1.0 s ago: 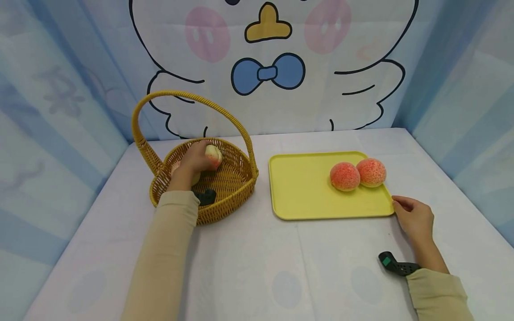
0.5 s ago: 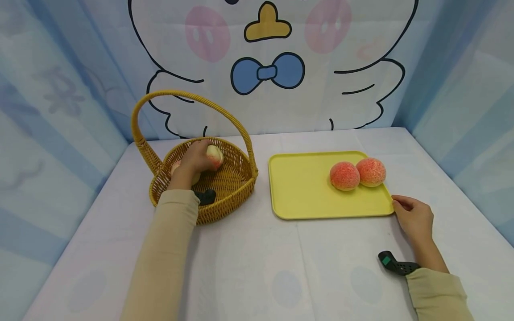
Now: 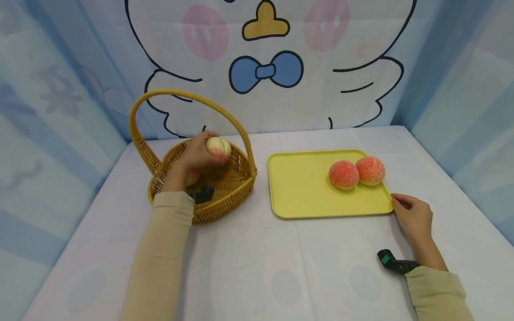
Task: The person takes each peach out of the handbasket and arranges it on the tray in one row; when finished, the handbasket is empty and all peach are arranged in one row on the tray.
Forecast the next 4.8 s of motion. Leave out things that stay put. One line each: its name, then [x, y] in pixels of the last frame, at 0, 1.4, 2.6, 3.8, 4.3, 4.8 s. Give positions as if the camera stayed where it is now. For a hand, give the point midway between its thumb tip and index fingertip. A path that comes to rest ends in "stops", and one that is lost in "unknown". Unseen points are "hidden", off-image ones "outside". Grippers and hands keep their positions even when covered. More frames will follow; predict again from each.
pink and cream peach: [218, 150] [219, 156] [282, 179] [284, 195] [287, 199] [292, 199]
left hand: [224, 149] [225, 157] [286, 180] [289, 195] [292, 198] [295, 199]

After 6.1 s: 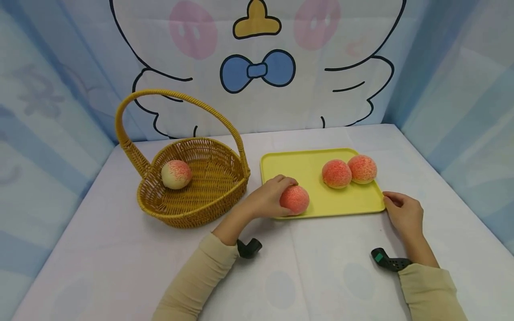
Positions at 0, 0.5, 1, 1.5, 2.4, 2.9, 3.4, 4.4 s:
pink and cream peach: [295, 200] [300, 191] [305, 183] [309, 176] stops
left hand: [298, 198] [301, 190] [306, 181] [310, 174] [311, 170] [298, 166] [283, 167] [199, 152]

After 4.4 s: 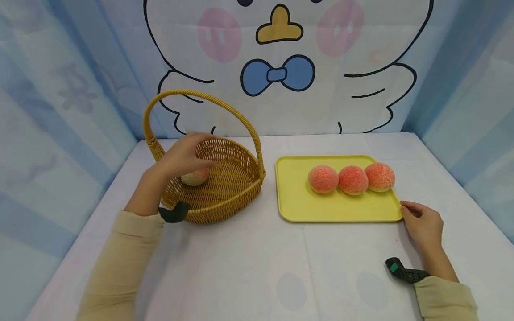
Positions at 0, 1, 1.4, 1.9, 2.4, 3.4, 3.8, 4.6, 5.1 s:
pink and cream peach: [194, 175] [195, 172] [195, 172] [198, 172] [205, 165] [234, 173] [254, 178] [287, 179] [301, 181]
left hand: [218, 151] [205, 165] [203, 169] [205, 169] [211, 163] [235, 172] [254, 178] [288, 180] [302, 181]

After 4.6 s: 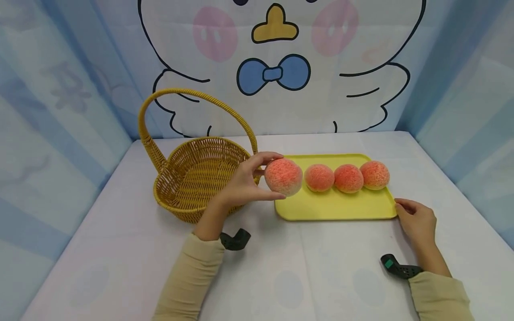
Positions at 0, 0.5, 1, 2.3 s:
pink and cream peach: [284, 177] [297, 180] [297, 191] [290, 184]
left hand: [284, 178] [298, 179] [300, 189] [292, 181]

